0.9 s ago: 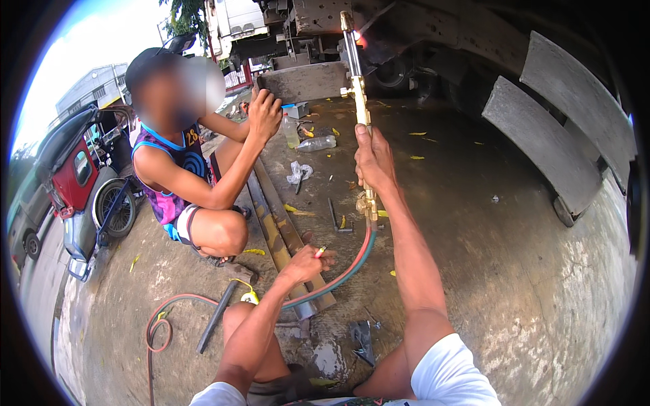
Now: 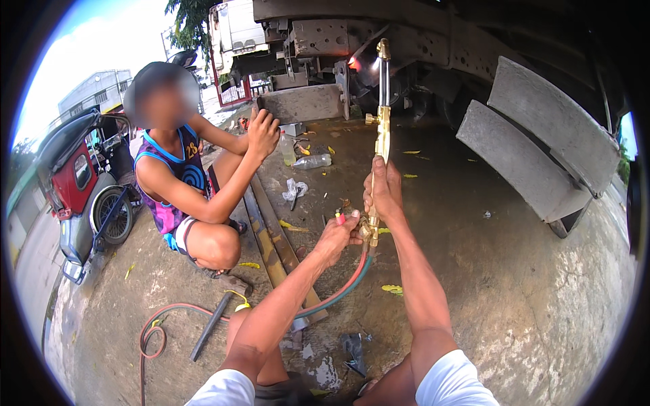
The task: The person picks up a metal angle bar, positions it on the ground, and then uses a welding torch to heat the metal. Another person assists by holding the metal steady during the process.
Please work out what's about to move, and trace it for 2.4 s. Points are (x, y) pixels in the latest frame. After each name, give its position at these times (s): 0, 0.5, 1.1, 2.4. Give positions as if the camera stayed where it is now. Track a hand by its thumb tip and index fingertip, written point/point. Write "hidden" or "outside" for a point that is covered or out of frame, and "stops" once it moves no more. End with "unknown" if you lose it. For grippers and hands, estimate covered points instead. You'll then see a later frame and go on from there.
brass cutting torch with hoses: (382, 142) (389, 142) (413, 146) (412, 156)
small pink lighter: (340, 217) (340, 214) (360, 227) (355, 228)
left hand: (357, 211)/(363, 223) (359, 212)/(361, 225) (373, 218)/(382, 232) (372, 220)/(378, 240)
right hand: (378, 156)/(372, 170) (403, 155)/(376, 168) (423, 165)/(395, 175) (420, 166)/(396, 179)

